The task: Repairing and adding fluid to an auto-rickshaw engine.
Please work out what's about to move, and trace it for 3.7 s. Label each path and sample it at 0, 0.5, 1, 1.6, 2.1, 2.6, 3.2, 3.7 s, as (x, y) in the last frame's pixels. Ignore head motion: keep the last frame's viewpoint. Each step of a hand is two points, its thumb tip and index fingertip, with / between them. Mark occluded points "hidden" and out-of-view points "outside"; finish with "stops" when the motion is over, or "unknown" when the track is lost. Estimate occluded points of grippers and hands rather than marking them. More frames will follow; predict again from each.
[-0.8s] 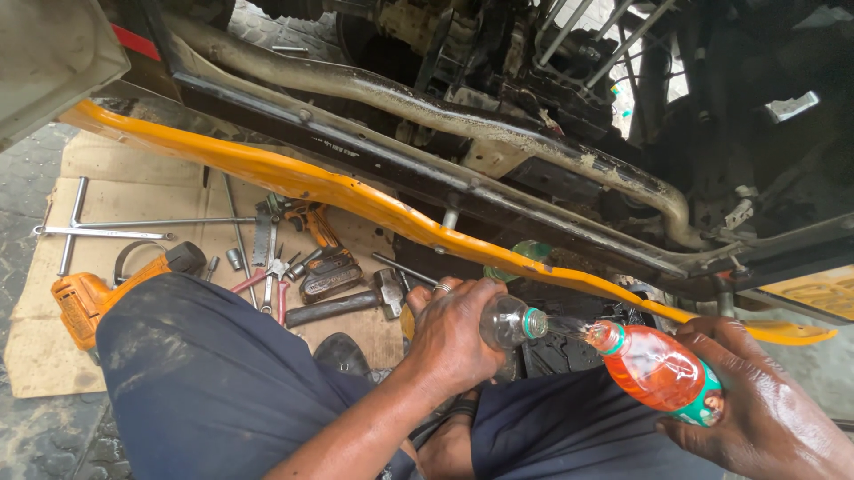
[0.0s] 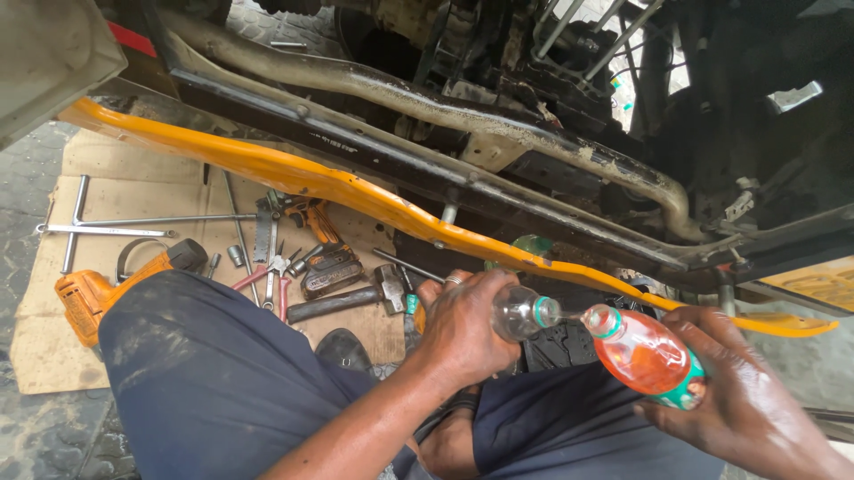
green-labelled bottle of orange fluid: (647, 357) (534, 324) (493, 314) (504, 314) (498, 323) (507, 328) (512, 311) outside
clear plastic bottle: (512, 313) (479, 295) (492, 350) (503, 359) (493, 376) (499, 375) (487, 357) (368, 289)
green bottle cap: hidden hidden hidden hidden (512, 324) (517, 324) (516, 314) outside
left hand: (509, 343)/(515, 281) (500, 338)/(490, 270) (476, 379)/(510, 338) (489, 378)/(513, 343) (469, 391)/(505, 360) (483, 390)/(515, 354) (475, 380)/(499, 352) (348, 270)/(363, 243)
right hand: (646, 411)/(650, 339) (508, 343)/(537, 302) (471, 326)/(486, 306) (531, 348)/(518, 335) (517, 337)/(513, 321) (508, 330)/(528, 328) (504, 317)/(511, 310) outside

